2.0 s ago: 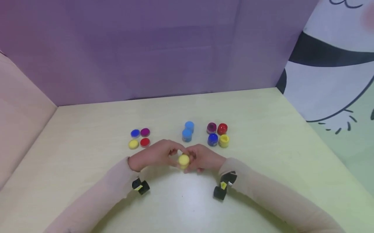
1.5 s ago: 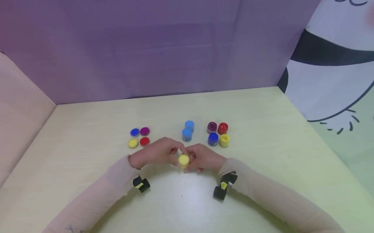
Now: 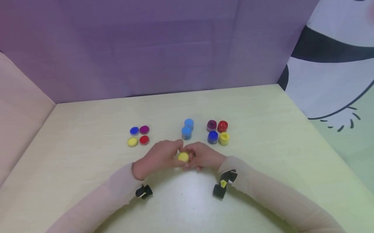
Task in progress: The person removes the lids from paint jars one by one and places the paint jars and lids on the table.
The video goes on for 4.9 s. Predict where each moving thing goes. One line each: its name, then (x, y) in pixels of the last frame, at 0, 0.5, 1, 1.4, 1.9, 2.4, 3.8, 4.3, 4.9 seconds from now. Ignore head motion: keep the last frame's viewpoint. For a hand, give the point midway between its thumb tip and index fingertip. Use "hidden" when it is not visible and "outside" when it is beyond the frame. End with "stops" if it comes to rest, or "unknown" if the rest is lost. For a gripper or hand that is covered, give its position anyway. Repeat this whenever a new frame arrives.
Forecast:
yellow paint jar: (184, 161) (184, 161) (183, 163) (184, 164) (184, 162) (183, 163) (185, 161) (185, 158) (194, 157)
yellow jar lid: (183, 157) (183, 156) (183, 157) (183, 157) (183, 157) (183, 158) (180, 154) (173, 153) (163, 153)
left hand: (186, 159) (185, 160) (185, 158) (185, 158) (184, 159) (186, 159) (182, 158) (177, 157) (166, 156)
right hand: (183, 163) (184, 163) (183, 164) (183, 164) (184, 163) (184, 164) (183, 164) (184, 162) (191, 160)

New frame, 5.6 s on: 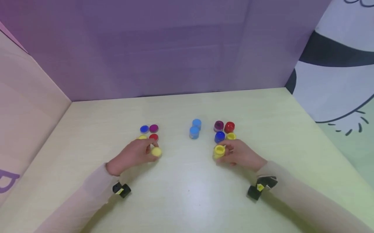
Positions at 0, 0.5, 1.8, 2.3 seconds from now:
yellow paint jar: (219, 152) (231, 151) (236, 150) (236, 150)
yellow jar lid: (157, 151) (147, 152) (141, 150) (142, 150)
left hand: (158, 154) (150, 153) (144, 151) (148, 149)
right hand: (216, 154) (229, 153) (234, 151) (239, 152)

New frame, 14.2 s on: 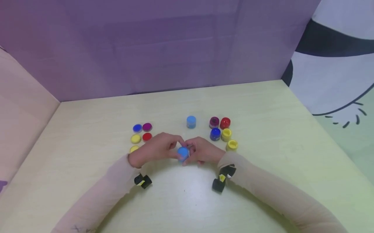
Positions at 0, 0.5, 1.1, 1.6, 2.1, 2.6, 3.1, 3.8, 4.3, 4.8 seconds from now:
light blue paint jar: (183, 158) (183, 156) (183, 158) (184, 157) (183, 157) (184, 157) (184, 155) (185, 154) (191, 154) (206, 152)
light blue jar lid: (183, 152) (183, 152) (183, 152) (184, 152) (183, 152) (184, 151) (179, 147) (154, 146) (150, 146) (148, 147)
left hand: (185, 153) (185, 152) (186, 152) (185, 152) (186, 153) (186, 152) (180, 148) (157, 146) (152, 146) (149, 147)
right hand: (183, 158) (183, 157) (183, 158) (183, 158) (183, 157) (183, 157) (183, 158) (183, 156) (188, 155) (205, 154)

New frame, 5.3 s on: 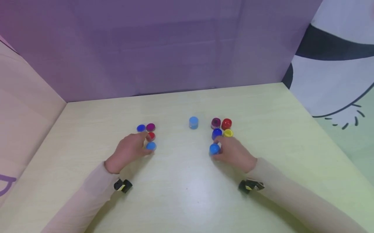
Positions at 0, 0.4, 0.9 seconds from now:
left hand: (153, 146) (166, 139) (183, 130)

